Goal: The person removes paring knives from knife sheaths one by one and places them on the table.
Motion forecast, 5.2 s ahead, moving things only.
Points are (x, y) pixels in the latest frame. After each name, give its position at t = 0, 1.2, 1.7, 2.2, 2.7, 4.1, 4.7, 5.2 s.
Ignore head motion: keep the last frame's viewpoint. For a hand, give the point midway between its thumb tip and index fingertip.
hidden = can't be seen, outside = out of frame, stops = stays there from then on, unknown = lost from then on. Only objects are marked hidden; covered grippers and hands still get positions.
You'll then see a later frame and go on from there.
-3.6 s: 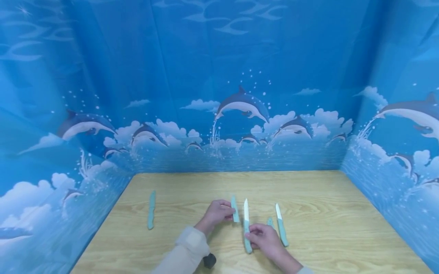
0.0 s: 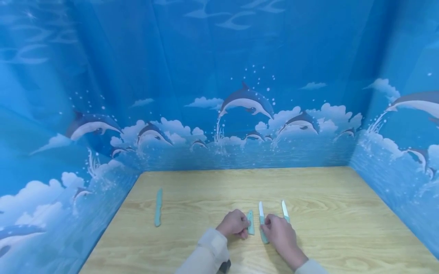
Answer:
left hand: (248, 227) (248, 229) (248, 228) (248, 229) (248, 229) (223, 216) (191, 211) (185, 209)
right hand: (262, 226) (262, 228) (262, 229) (262, 227) (261, 230) (250, 227) (247, 227) (241, 223)

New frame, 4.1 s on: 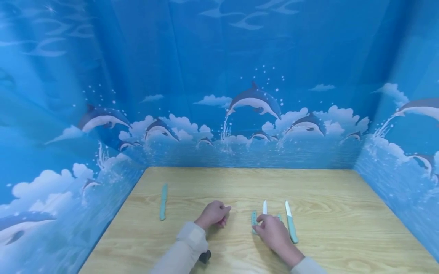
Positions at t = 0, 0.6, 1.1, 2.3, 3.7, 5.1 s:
left hand: (228, 213) (196, 207) (190, 205) (179, 205) (167, 202) (161, 204)
right hand: (254, 224) (251, 225) (245, 221) (233, 216) (225, 216) (217, 219)

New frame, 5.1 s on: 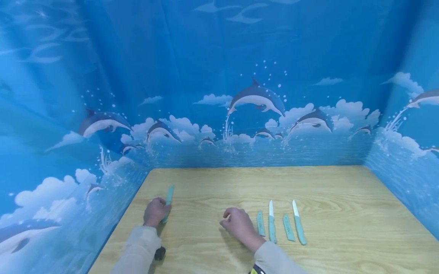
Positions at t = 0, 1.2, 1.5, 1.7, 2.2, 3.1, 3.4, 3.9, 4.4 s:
mint green paring knife: (167, 206) (167, 205) (167, 205) (168, 202) (173, 201) (186, 201) (188, 203) (193, 204) (197, 203)
mint green knife sheath: (170, 195) (172, 195) (169, 193) (168, 190) (171, 188) (182, 188) (185, 190) (190, 190) (193, 189)
left hand: (165, 206) (165, 208) (165, 206) (166, 204) (171, 202) (186, 202) (188, 201) (193, 200) (195, 199)
right hand: (221, 221) (214, 220) (212, 220) (210, 220) (208, 219) (205, 220) (204, 221) stops

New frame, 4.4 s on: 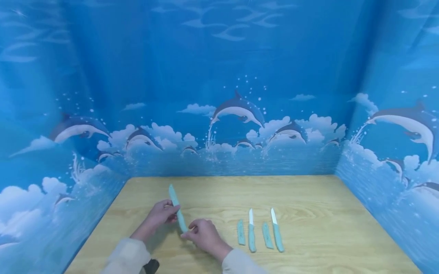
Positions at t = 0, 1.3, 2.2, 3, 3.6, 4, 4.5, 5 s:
mint green paring knife: (178, 212) (184, 213) (186, 215) (195, 219) (199, 220) (201, 221) (205, 222) (210, 223)
mint green knife sheath: (174, 197) (179, 198) (183, 200) (193, 203) (198, 204) (200, 204) (204, 205) (209, 206)
left hand: (176, 208) (182, 210) (184, 210) (192, 201) (199, 202) (202, 204) (205, 204) (210, 204)
right hand: (183, 233) (184, 230) (185, 228) (192, 232) (195, 234) (197, 235) (200, 233) (207, 228)

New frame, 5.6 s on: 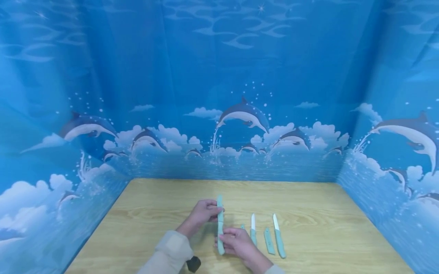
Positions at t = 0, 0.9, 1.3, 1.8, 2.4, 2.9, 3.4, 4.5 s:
right hand: (218, 236) (222, 239) (222, 239) (222, 239) (221, 241) (223, 241) stops

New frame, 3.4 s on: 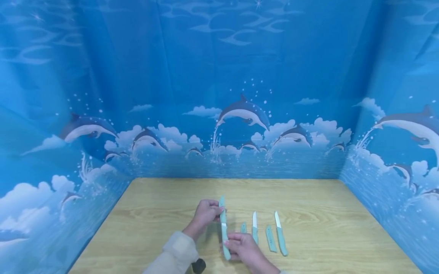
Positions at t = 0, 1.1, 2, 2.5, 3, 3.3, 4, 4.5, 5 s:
mint green knife sheath: (223, 210) (220, 209) (219, 208) (219, 208) (218, 207) (217, 206) (216, 205) stops
left hand: (222, 208) (220, 206) (219, 205) (219, 205) (218, 205) (217, 204) (216, 203) stops

